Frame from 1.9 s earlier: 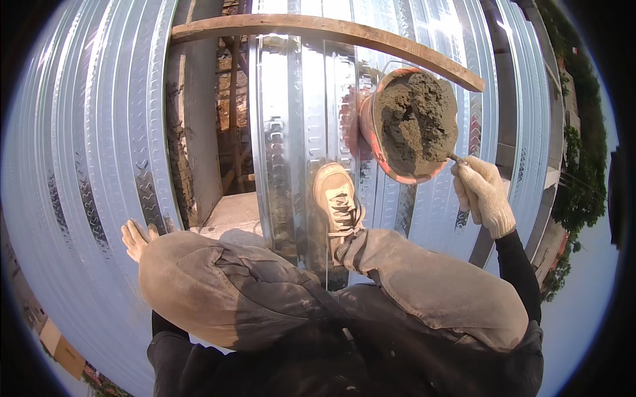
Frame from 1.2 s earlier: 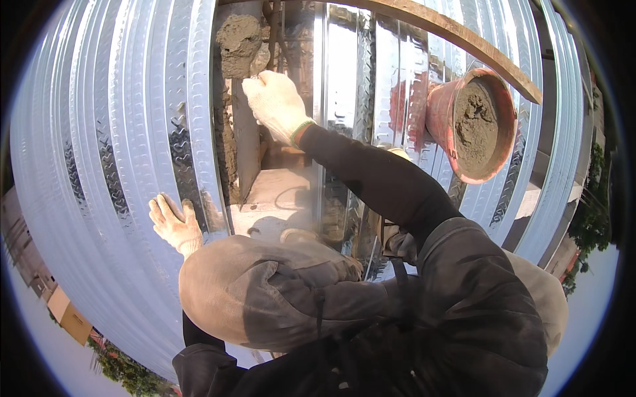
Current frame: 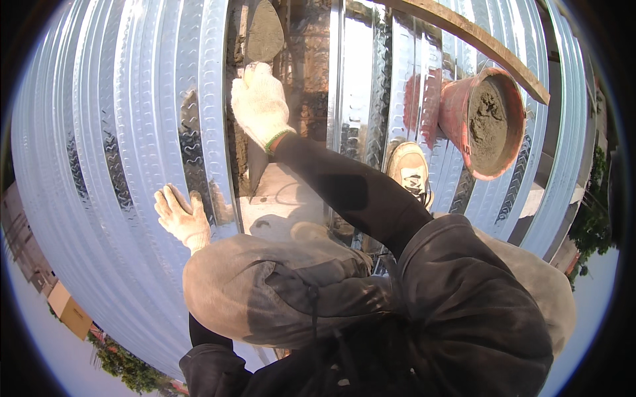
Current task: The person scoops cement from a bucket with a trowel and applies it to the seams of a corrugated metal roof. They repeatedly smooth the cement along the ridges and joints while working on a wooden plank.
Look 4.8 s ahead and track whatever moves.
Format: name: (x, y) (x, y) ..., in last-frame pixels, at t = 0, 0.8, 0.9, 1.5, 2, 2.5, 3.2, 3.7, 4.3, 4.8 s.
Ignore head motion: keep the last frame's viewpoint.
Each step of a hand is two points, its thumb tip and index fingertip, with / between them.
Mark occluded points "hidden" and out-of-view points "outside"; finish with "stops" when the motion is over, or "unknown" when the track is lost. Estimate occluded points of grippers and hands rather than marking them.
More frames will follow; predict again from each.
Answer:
pointed trowel with wooden handle: (261, 52) (529, 116) (511, 118) (520, 139) (487, 162) (519, 135) (280, 94) (243, 112) (240, 123) (238, 129)
right hand: (239, 82)/(251, 75) (540, 146)/(544, 141) (526, 153)/(529, 143) (526, 164)/(527, 170) (496, 172)/(492, 187) (535, 163)/(524, 171) (279, 125)/(285, 130) (227, 141)/(237, 136) (226, 157)/(235, 149) (224, 161)/(232, 153)

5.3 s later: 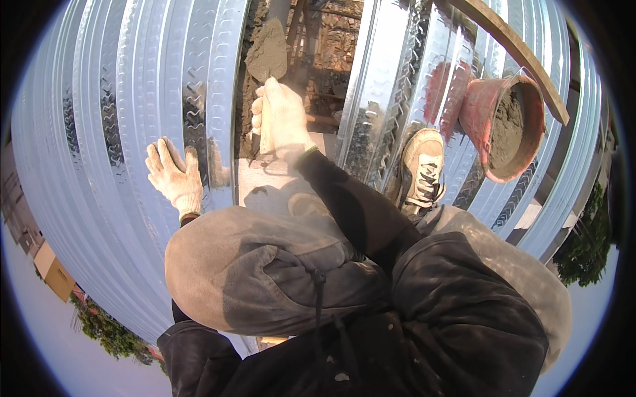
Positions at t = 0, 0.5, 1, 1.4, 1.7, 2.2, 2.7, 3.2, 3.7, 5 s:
pointed trowel with wooden handle: (268, 71) (253, 123) (277, 13) (285, 24) (276, 33) (271, 101) (547, 50) (516, 144) (521, 154) (269, 150)
left hand: (188, 150)/(161, 141) (190, 150)/(162, 138) (191, 149)/(164, 139) (190, 152)/(162, 141) (190, 148)/(163, 138) (189, 150)/(161, 140) (182, 148)/(158, 137) (175, 148)/(152, 139) (179, 150)/(153, 141) (189, 148)/(161, 138)
right hand: (269, 79)/(258, 93) (267, 131)/(248, 149) outside/(265, 12) (258, 41)/(272, 43) (285, 34)/(267, 50) (280, 105)/(259, 126) (570, 99)/(573, 99) (524, 160)/(523, 173) (536, 179)/(531, 193) (265, 180)/(273, 177)

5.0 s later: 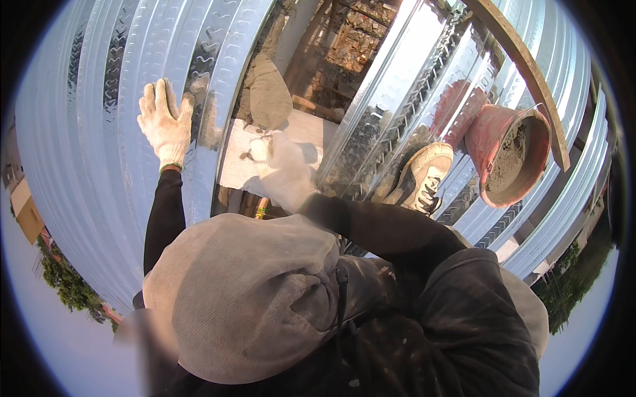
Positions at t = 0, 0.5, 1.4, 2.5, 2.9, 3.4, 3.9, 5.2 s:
pointed trowel with wooden handle: (269, 117) (326, 68) (287, 58) (285, 69) (302, 16) (313, 30) (546, 89) (491, 173)
left hand: (187, 97)/(161, 80) (193, 96)/(167, 78) (195, 94)/(167, 77) (188, 100)/(163, 82) (187, 97)/(162, 81) (184, 99)/(161, 82) (172, 101)/(152, 85) unknown
right hand: (257, 147)/(266, 147) (328, 94)/(347, 93) (312, 60)/(310, 55) (289, 78)/(308, 96) (298, 30)/(316, 36) (310, 40)/(305, 62) (550, 126)/(550, 125) (497, 186)/(490, 198)

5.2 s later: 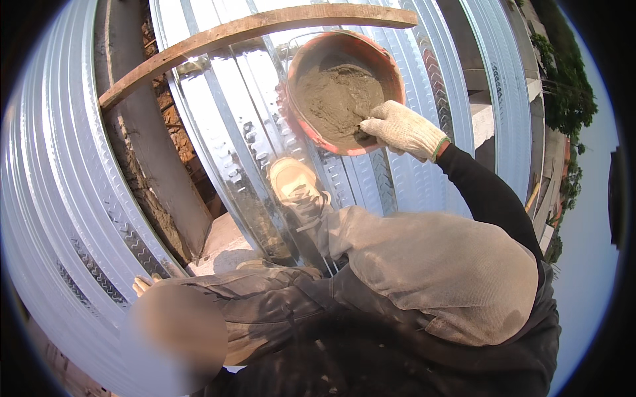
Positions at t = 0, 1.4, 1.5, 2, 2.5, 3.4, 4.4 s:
pointed trowel with wooden handle: (356, 119) (137, 134) (133, 139) (131, 141) (137, 107) (372, 103) (378, 103)
right hand: (370, 122)/(382, 133) (138, 163)/(146, 163) (133, 167)/(140, 164) (130, 173)/(138, 168) (147, 135)/(165, 128) (386, 114)/(399, 116) (403, 108)/(414, 126)

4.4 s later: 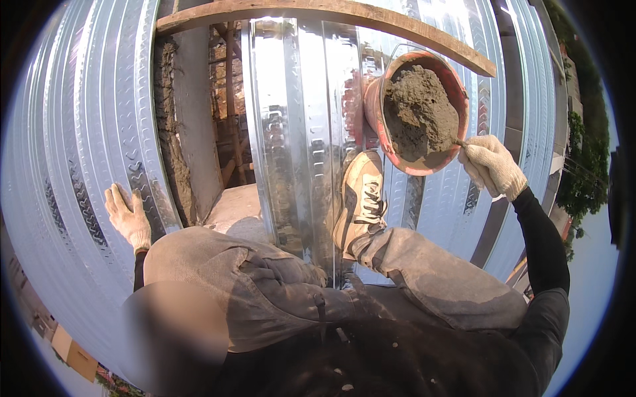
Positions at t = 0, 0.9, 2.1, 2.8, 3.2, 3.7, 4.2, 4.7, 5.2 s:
pointed trowel with wooden handle: (443, 131) (196, 103) (161, 105) (158, 78) (168, 79) (176, 124) (185, 132) (195, 190) (212, 150)
right hand: (466, 144)/(466, 164) (198, 123)/(203, 133) (145, 140)/(157, 137) (148, 117)/(153, 115) (157, 109)/(165, 107) (191, 122)/(178, 144) (199, 137)/(189, 161) (206, 188)/(198, 211) (214, 157)/(228, 169)

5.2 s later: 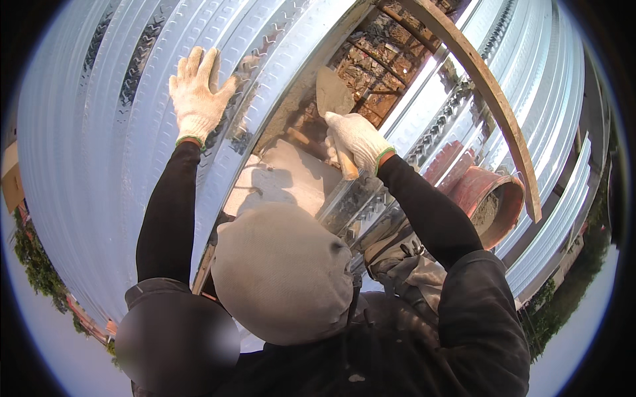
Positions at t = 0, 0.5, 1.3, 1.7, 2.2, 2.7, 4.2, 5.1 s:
pointed trowel with wooden handle: (334, 107) (322, 98) (339, 56) (358, 112) (317, 91) (365, 45) (331, 68) outside
right hand: (332, 114)/(332, 133) (339, 115)/(342, 105) (351, 63)/(357, 51) (379, 132)/(389, 123) (331, 103)/(334, 90) (388, 47)/(386, 35) (325, 65)/(314, 74) outside

